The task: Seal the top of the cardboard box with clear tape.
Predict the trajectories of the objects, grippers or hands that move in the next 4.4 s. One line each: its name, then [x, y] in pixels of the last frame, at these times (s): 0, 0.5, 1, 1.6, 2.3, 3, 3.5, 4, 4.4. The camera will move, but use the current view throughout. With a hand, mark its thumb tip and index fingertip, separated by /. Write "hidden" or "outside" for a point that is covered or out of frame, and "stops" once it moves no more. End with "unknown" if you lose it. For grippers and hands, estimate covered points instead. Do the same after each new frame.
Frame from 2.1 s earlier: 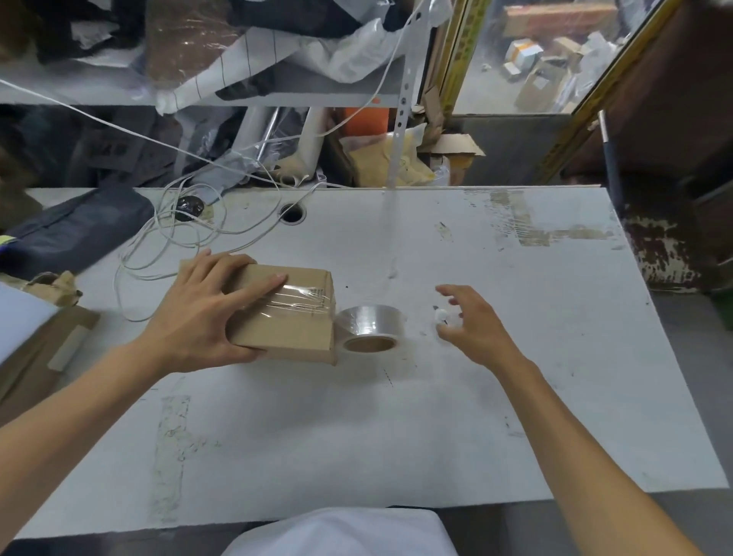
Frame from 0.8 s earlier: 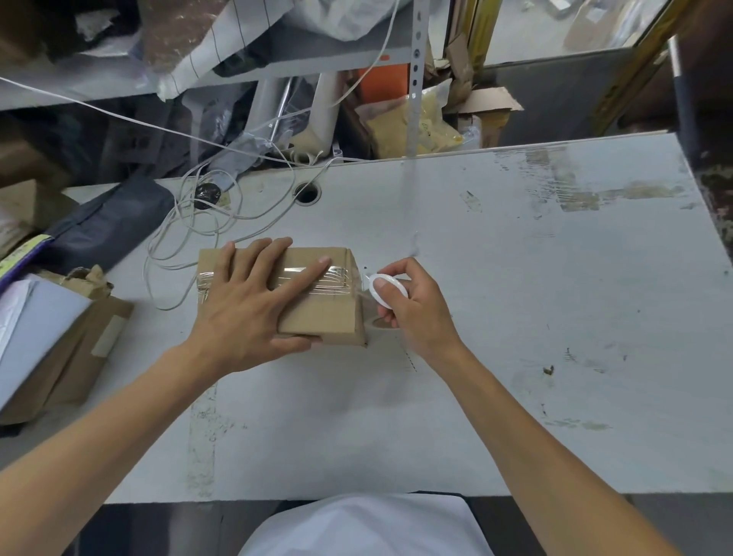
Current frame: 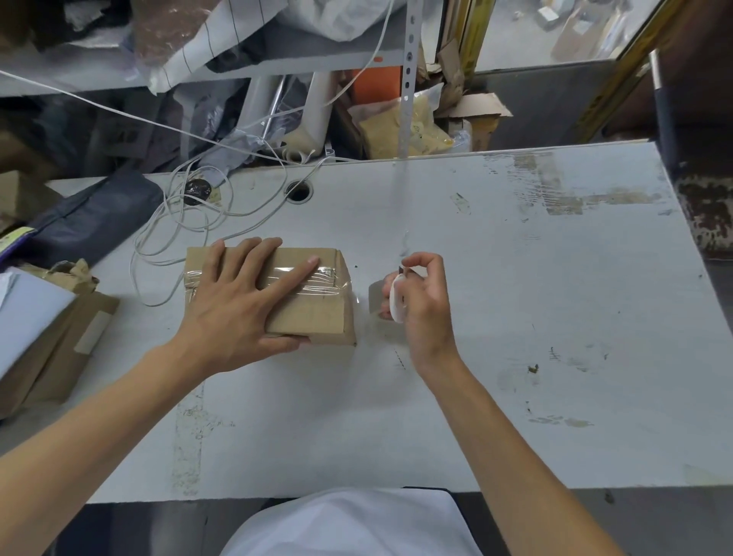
small brown cardboard box: [277, 295] [272, 300] [265, 297] [259, 301] [263, 310] [254, 313] [271, 339] [276, 332] [276, 333]
small white oval cutter: [397, 297] [334, 252] [344, 260] hidden hidden hidden [306, 308] [317, 310] [337, 323]
left hand: [304, 341]/[309, 257] [234, 275]/[193, 230] [214, 282]/[194, 234] [234, 281]/[218, 248] [235, 268]/[226, 259] [223, 298]/[176, 235] [257, 310]/[240, 267] [257, 294]/[247, 262] [255, 330]/[221, 264]
right hand: [396, 282]/[403, 269] [324, 254]/[323, 246] [304, 262]/[332, 252] [260, 280]/[308, 250] [243, 279]/[308, 236] [257, 283]/[290, 215] [255, 307]/[307, 234] [273, 304]/[314, 247] [314, 293]/[331, 271]

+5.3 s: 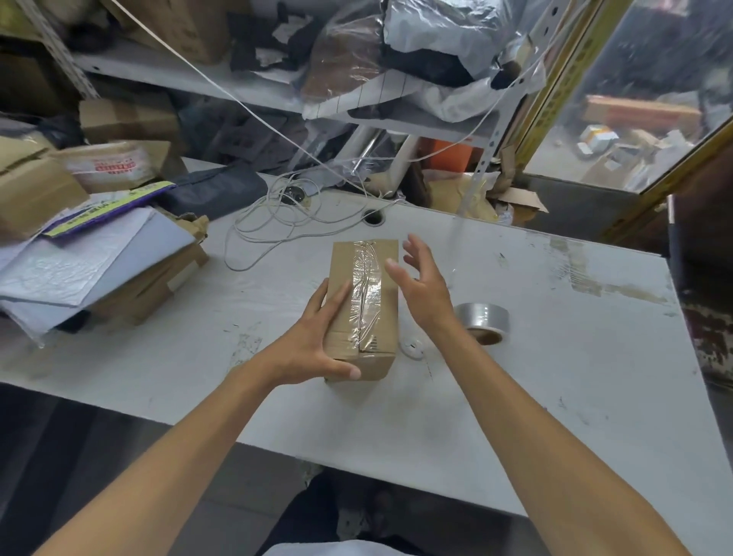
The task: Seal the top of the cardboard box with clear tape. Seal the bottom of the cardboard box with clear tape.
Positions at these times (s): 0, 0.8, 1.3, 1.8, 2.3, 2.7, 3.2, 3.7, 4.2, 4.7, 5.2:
roll of clear tape: [482, 323] [482, 323] [482, 323] [482, 323] [482, 323] [479, 318] [515, 296] [426, 252] [377, 231] [380, 225] [390, 217]
left hand: [364, 375]/[352, 278] [357, 362]/[346, 266] [371, 345]/[353, 260] [369, 359]/[352, 256] [488, 307]/[475, 220] [496, 346]/[443, 286] [512, 322]/[504, 283] [403, 260]/[392, 220] [367, 218]/[359, 209] [358, 217]/[361, 208] [365, 213]/[357, 201]
right hand: [387, 260]/[406, 237] [379, 245]/[376, 235] [359, 262]/[379, 239] [359, 263]/[379, 234] [468, 297]/[496, 259] [464, 326]/[483, 312] [503, 320]/[514, 275] [414, 272]/[423, 237] [363, 253]/[378, 219] [359, 246]/[383, 211] [369, 235]/[390, 205]

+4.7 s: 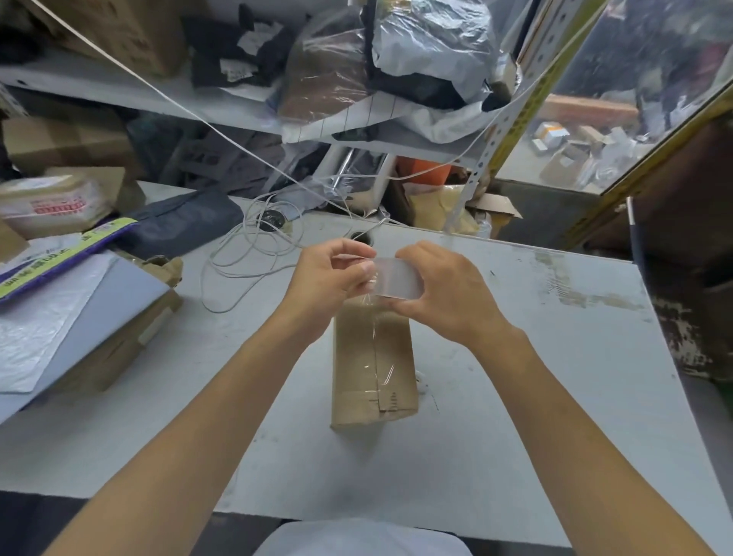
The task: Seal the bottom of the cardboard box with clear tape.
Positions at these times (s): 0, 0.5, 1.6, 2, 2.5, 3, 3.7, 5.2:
roll of clear tape: [395, 280] [410, 269] [439, 251] [435, 274] [426, 270] [427, 274] [441, 277] [463, 291]
small white oval cutter: [421, 384] [421, 384] [421, 384] [421, 384] [421, 384] [421, 384] [421, 384] [463, 304]
left hand: [369, 270]/[372, 260] [376, 265]/[366, 253] [336, 255]/[327, 246] [337, 281]/[324, 275] [335, 281]/[317, 275] [335, 289]/[325, 280] [373, 290]/[358, 295] [375, 291]/[371, 307]
right hand: [374, 305]/[395, 261] [386, 294]/[401, 253] [403, 272]/[421, 248] [408, 272]/[424, 267] [396, 282]/[420, 266] [395, 282]/[417, 272] [419, 267]/[424, 277] [453, 306]/[451, 303]

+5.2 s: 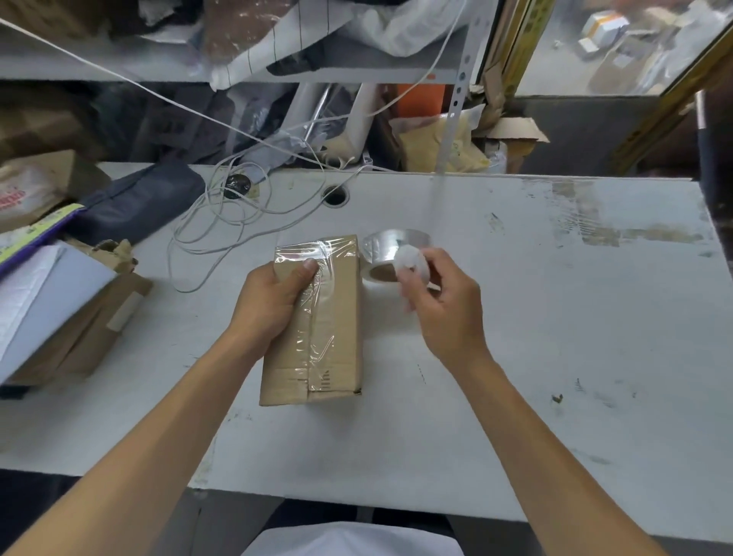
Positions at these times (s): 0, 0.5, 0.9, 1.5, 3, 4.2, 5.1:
small brown cardboard box: [315, 321] [312, 319] [312, 319] [313, 319] [316, 321] [339, 410] [344, 391]
small white oval cutter: [411, 265] [385, 240] [383, 241] [381, 250] [481, 306] stops
left hand: [313, 257]/[315, 277] [313, 256]/[318, 270] [313, 255]/[318, 268] [312, 255]/[318, 268] [298, 253]/[314, 263] [317, 347]/[316, 329] [333, 329]/[321, 330]
right hand: [402, 268]/[401, 264] [386, 229]/[385, 237] [384, 232]/[381, 238] [377, 242]/[378, 249] [352, 256]/[355, 247] [372, 336]/[374, 316] [370, 317]/[371, 321]

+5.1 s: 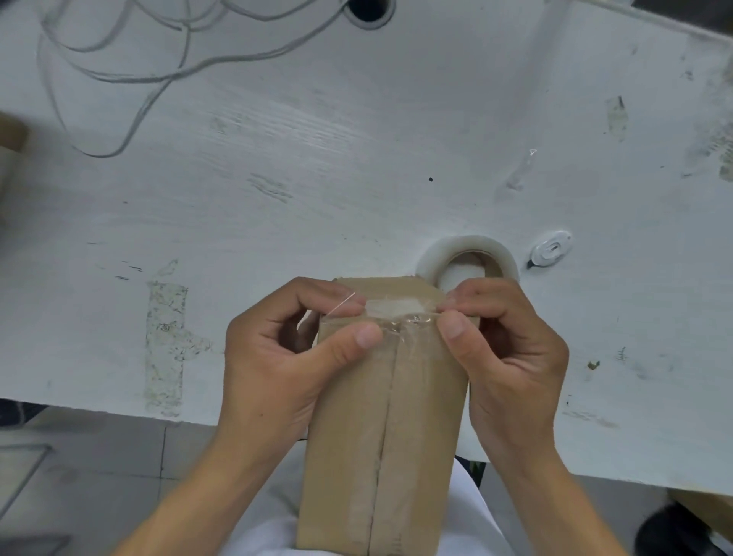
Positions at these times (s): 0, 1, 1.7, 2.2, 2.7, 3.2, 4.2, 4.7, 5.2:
small brown cardboard box: [384, 418] [385, 425] [384, 424] [382, 420] [375, 389] [373, 384] [313, 257] stops
roll of clear tape: [467, 271] [467, 271] [467, 271] [467, 271] [467, 271] [467, 271] [467, 271] [467, 270] [584, 346]
left hand: [380, 333]/[354, 321] [360, 305]/[384, 291] [384, 338]/[395, 311] [373, 339]/[383, 299] [338, 298]/[363, 272] [319, 293]/[340, 271] [307, 394]/[217, 222] [336, 390]/[278, 275] outside/[551, 362]
right hand: [440, 311]/[441, 317] [427, 308]/[432, 291] [408, 333]/[398, 301] [418, 333]/[398, 305] [320, 425]/[440, 246] [313, 432]/[412, 272] [309, 314]/[344, 192] [508, 269]/[507, 264] [684, 385]/[664, 386]

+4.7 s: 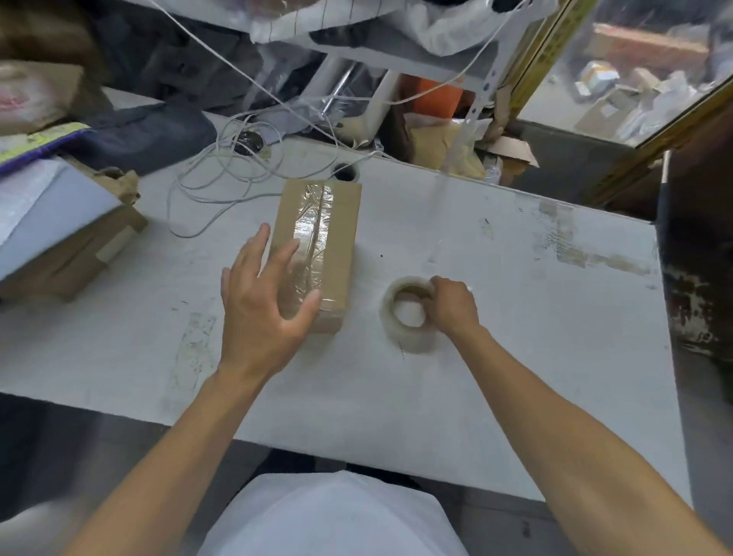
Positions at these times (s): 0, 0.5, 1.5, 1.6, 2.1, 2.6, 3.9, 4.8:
roll of clear tape: [411, 312] [464, 315] [502, 345] [502, 343] [497, 339] [489, 343] [478, 333] [479, 332]
left hand: [320, 291]/[299, 239] [483, 372]/[423, 286] [510, 362]/[496, 316] [506, 356]/[486, 316] [483, 336]/[486, 308] [468, 336]/[482, 320] [440, 342]/[455, 356] [448, 332]/[472, 309]
right hand: [432, 300]/[432, 299] [500, 310]/[494, 315] [513, 392]/[532, 353] [511, 390]/[528, 350] [515, 392]/[512, 343] [509, 394]/[506, 340] [500, 382]/[493, 323] [501, 380]/[492, 325]

